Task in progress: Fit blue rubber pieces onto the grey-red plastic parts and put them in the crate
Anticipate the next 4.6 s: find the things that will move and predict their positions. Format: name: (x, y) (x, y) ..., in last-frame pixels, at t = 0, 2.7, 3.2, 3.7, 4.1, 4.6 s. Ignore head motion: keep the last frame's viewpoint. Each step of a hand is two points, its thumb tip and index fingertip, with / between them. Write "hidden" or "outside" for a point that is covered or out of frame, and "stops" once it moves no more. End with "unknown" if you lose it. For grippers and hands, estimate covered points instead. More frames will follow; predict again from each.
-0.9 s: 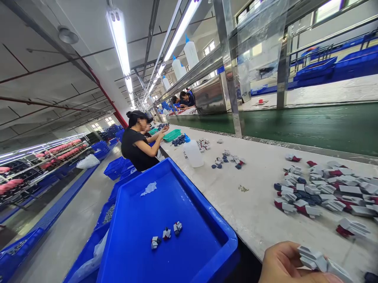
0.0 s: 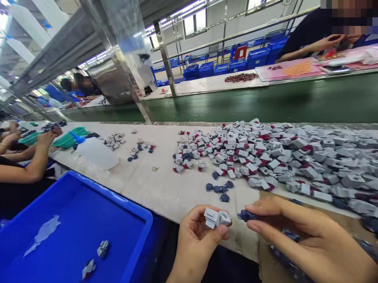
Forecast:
grey-red plastic part: hidden (350, 94) (307, 104) (350, 84) (280, 170) (253, 203)
blue rubber piece: hidden hidden hidden outside (331, 251) (314, 244)
left hand: (231, 223)/(221, 215) (271, 114)/(267, 108) (306, 111)/(298, 108) (345, 97)/(336, 93) (284, 176)/(259, 166) (261, 211)/(251, 200)

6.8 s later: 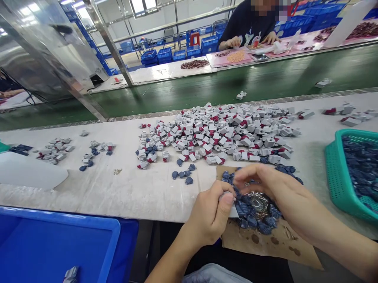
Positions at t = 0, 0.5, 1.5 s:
grey-red plastic part: (229, 203) (228, 200) (226, 196)
left hand: (231, 193)/(237, 201) (246, 213)/(256, 217) (235, 186)/(228, 192)
right hand: (245, 172)/(233, 185) (226, 161)/(220, 195) unknown

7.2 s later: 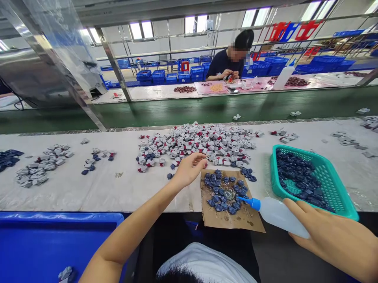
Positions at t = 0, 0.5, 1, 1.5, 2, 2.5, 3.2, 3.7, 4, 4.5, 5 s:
white squeeze bottle with blue nozzle: (281, 215) (274, 210) (278, 204) (166, 157) (83, 159) (99, 163) stops
grey-red plastic part: (236, 117) (236, 117) (236, 117) (236, 117) (209, 118) (210, 124) (212, 181) (187, 176) (189, 178) (187, 181) (192, 185)
blue rubber piece: hidden hidden hidden hidden hidden hidden hidden hidden (252, 188) (231, 189) (228, 191)
left hand: (206, 160)/(208, 159) (199, 161)/(202, 162) (212, 180)/(211, 176) (188, 174)/(170, 154) (103, 163)/(65, 174) (159, 146)/(154, 145) (216, 175)/(206, 179) (192, 177)/(181, 179) (194, 176)/(187, 179) (191, 178)/(186, 182) (194, 181)/(188, 177)
right hand: (297, 222)/(287, 208) (291, 217)/(277, 200) (282, 217)/(279, 197) (163, 165)/(162, 145) (205, 111)/(208, 111) (205, 122)/(201, 119) (294, 190)/(288, 192) (301, 173)/(296, 173) (253, 187)/(252, 185) (232, 189)/(230, 190) (232, 192)/(231, 196)

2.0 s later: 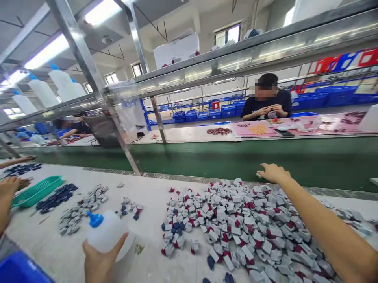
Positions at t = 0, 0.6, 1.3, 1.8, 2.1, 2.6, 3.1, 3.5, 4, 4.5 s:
white squeeze bottle with blue nozzle: (108, 234) (122, 243) (122, 243) (122, 243) (122, 243) (122, 243) (122, 243) (122, 243) (122, 243) hidden
grey-red plastic part: (260, 173) (273, 200) outside outside outside outside outside outside outside outside
left hand: (127, 231)/(92, 236) (203, 279)/(191, 248) outside outside outside outside outside outside outside outside
right hand: (254, 166)/(260, 167) (268, 205)/(259, 194) unknown

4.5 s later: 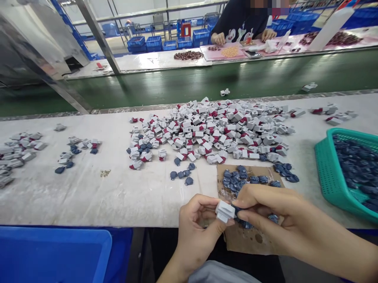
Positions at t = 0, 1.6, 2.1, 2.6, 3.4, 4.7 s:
grey-red plastic part: (225, 92) (225, 92) (225, 59) hidden (204, 188) (229, 204)
blue rubber piece: hidden hidden hidden (354, 191) (262, 205) (254, 197)
left hand: (237, 220)/(223, 207) (199, 91)/(194, 86) (204, 82)/(197, 83) (262, 105)/(235, 113) (218, 192)/(209, 184) (244, 214)/(234, 199)

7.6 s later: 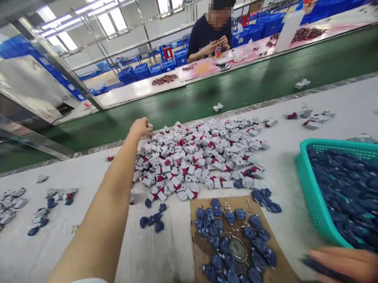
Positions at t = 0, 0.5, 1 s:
grey-red plastic part: (149, 125) (120, 133) (175, 250)
blue rubber piece: hidden (232, 245) (237, 254)
left hand: (154, 128)/(151, 126) (117, 150)/(117, 150) (177, 275)/(175, 247)

